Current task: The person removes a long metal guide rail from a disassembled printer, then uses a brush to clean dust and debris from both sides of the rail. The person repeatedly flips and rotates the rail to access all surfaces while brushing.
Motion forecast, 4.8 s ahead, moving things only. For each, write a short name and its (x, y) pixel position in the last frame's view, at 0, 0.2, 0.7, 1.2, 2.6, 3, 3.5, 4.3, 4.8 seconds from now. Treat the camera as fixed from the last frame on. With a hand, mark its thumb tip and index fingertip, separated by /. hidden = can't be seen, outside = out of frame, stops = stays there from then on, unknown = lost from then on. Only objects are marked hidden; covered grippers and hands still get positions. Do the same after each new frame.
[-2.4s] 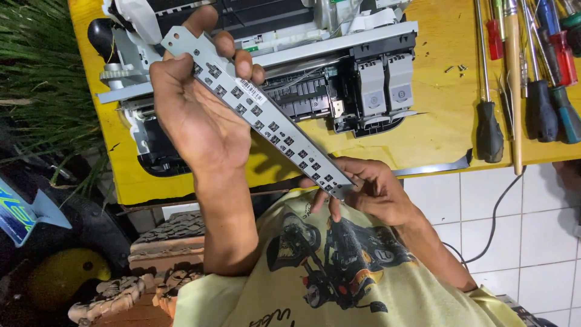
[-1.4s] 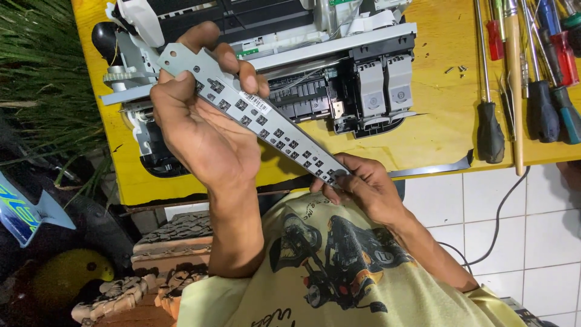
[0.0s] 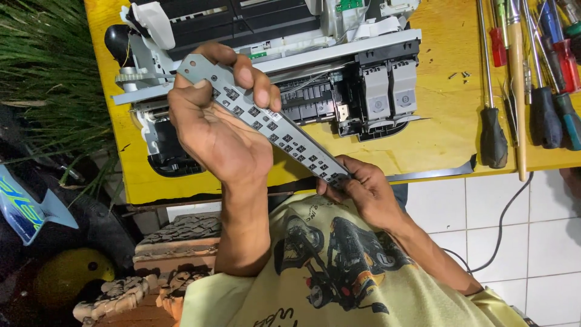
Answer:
perforated metal guide rail: (270, 124) (270, 124) (260, 146) (258, 148) (271, 151) (280, 141) (280, 117) (257, 129) (257, 131)
left hand: (200, 82)/(225, 55) (202, 80)/(228, 54) (142, 73)/(179, 117) (124, 76)/(172, 110) (144, 89)/(198, 112) (217, 96)/(220, 61) (232, 95)/(223, 66) (181, 98)/(174, 81) (176, 100)/(171, 86)
right hand: (344, 189)/(320, 179) (344, 186)/(321, 177) (333, 186)/(333, 154) (335, 183)/(341, 149) (338, 177)/(346, 155) (339, 178)/(317, 177) (347, 172)/(328, 157) (347, 182)/(331, 158) (348, 181)/(330, 157)

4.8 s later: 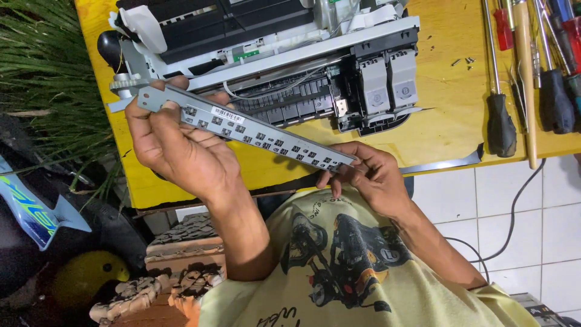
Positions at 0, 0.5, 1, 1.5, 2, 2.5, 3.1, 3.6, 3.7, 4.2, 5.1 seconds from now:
perforated metal guide rail: (250, 131) (258, 130) (259, 129) (272, 122) (275, 121) (271, 124) (270, 124) (265, 122) (263, 123) (256, 120) (271, 112)
left hand: (162, 105)/(155, 91) (187, 111)/(176, 95) (191, 105)/(180, 88) (200, 94)/(191, 79) (198, 116)/(203, 72) (192, 116)/(192, 81) (191, 106)/(190, 80) (191, 96)/(188, 72) (187, 100)/(185, 72) (190, 94)/(177, 53) (213, 100)/(194, 53)
right hand: (347, 176)/(327, 153) (343, 163)/(329, 150) (342, 167)/(327, 156) (347, 164)/(332, 148) (350, 160)/(336, 145) (351, 162)/(337, 144) (348, 165)/(331, 150) (342, 166)/(322, 151) (344, 166)/(324, 154) (348, 184)/(321, 158) (353, 153)/(339, 141)

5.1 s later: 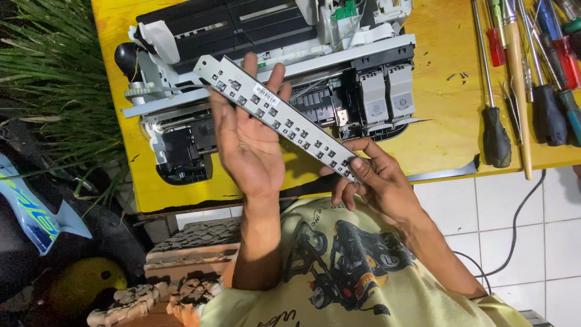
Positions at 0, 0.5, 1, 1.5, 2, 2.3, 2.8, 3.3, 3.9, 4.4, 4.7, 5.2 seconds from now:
perforated metal guide rail: (280, 120) (294, 107) (336, 82) (422, 39) (482, 21) (532, 12) (546, 28) (506, 36) (491, 33) (477, 43) (477, 44) outside
dark plastic roller strip: hidden hidden (323, 89) (407, 46) (467, 30) outside (493, 10) (454, 27) (429, 54) (437, 52) (445, 51) (454, 55)
left hand: (227, 108)/(212, 66) (280, 117)/(285, 83) (342, 122)/(354, 93) (421, 84)/(437, 64) (463, 53)/(465, 37) (500, 11)/(485, 8) (485, 18)/(481, 19) (444, 41)/(439, 34) (424, 51)/(417, 34) (420, 38)/(424, 44) (440, 25)/(439, 34) (554, 14)/outside
right hand: (355, 160)/(342, 149) (369, 158)/(357, 147) (403, 162)/(388, 143) (438, 135)/(444, 117) (492, 86)/(477, 95) (528, 69)/(513, 78) (522, 85)/(515, 87) (491, 89)/(494, 85) (495, 83)/(503, 64) (474, 91)/(492, 74) (475, 95)/(492, 79) (494, 89)/(528, 66)

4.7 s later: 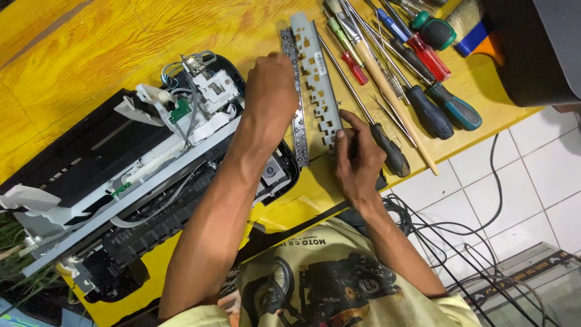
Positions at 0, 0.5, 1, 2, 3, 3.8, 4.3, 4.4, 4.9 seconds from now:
perforated metal guide rail: (318, 86) (308, 54) (254, 71) (227, 69) (230, 76) (225, 76) (246, 85) (234, 84) (242, 89)
long wooden-handled brush: (386, 86) (386, 86) (386, 86) (386, 86) (370, 78) (431, 168) (470, 126) (454, 92) (468, 101)
left hand: (283, 74)/(288, 81) (321, 90)/(315, 53) (263, 100)/(270, 39) (237, 112)/(251, 60) (241, 123)/(252, 68) (241, 120)/(232, 54) (240, 120)/(241, 85) (223, 107)/(230, 73) (225, 103)/(231, 58)
right hand: (339, 131)/(346, 112) (330, 144)/(334, 129) (334, 163)/(339, 135) (451, 61)/(452, 45) (379, 57)/(383, 64) (356, 147)/(313, 120) (362, 123)/(332, 109) (350, 95)/(332, 91) (370, 117)/(334, 91)

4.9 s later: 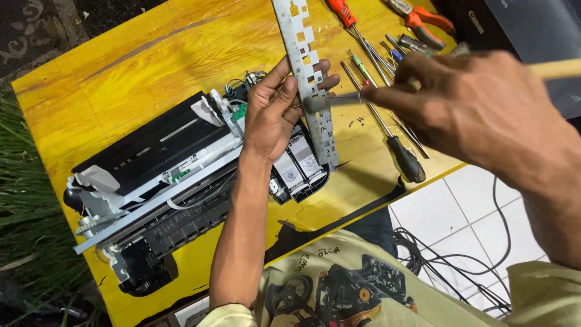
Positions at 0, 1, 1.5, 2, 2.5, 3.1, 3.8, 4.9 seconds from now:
perforated metal guide rail: (307, 73) (309, 67) (275, 64) (293, 88) (304, 95) (299, 93) (311, 95) (318, 85)
long wooden-handled brush: (472, 80) (476, 96) (448, 118) (485, 101) (434, 69) (422, 78) (368, 3) (461, 40)
left hand: (294, 82)/(302, 51) (290, 59)/(297, 32) (251, 46)/(266, 9) (263, 51)/(307, 18) (284, 60)/(323, 44) (279, 53)/(313, 30) (293, 63)/(336, 48) (300, 64)/(331, 62)
right hand: (402, 92)/(375, 74) (417, 107)/(381, 92) (453, 124)/(470, 93) (479, 115)/(478, 96) (392, 67)/(380, 78) (381, 74)/(371, 93) outside/(396, 9) (379, 50)/(398, 53)

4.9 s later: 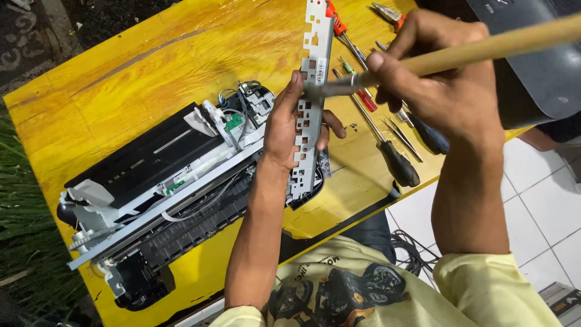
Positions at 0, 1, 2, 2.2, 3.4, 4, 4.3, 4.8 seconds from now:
perforated metal guide rail: (311, 98) (311, 104) (317, 109) (316, 110) (307, 105) (308, 103) (311, 106) (300, 108)
long wooden-handled brush: (449, 58) (455, 116) (462, 49) (455, 85) (395, 241) (453, 213) (449, 198) (468, 197)
left hand: (293, 78)/(324, 75) (295, 77)/(327, 60) (306, 82)/(338, 69) (304, 82)/(332, 65) (290, 76)/(319, 66) (292, 77)/(320, 67) (296, 77)/(322, 68) (276, 76)/(324, 67)
right hand: (371, 65)/(389, 68) (386, 112)/(402, 123) (407, 28)/(418, 45) (392, 48)/(404, 62) (341, 195)/(348, 192) (399, 192)/(403, 189) (376, 193)/(376, 192) (407, 179)/(403, 169)

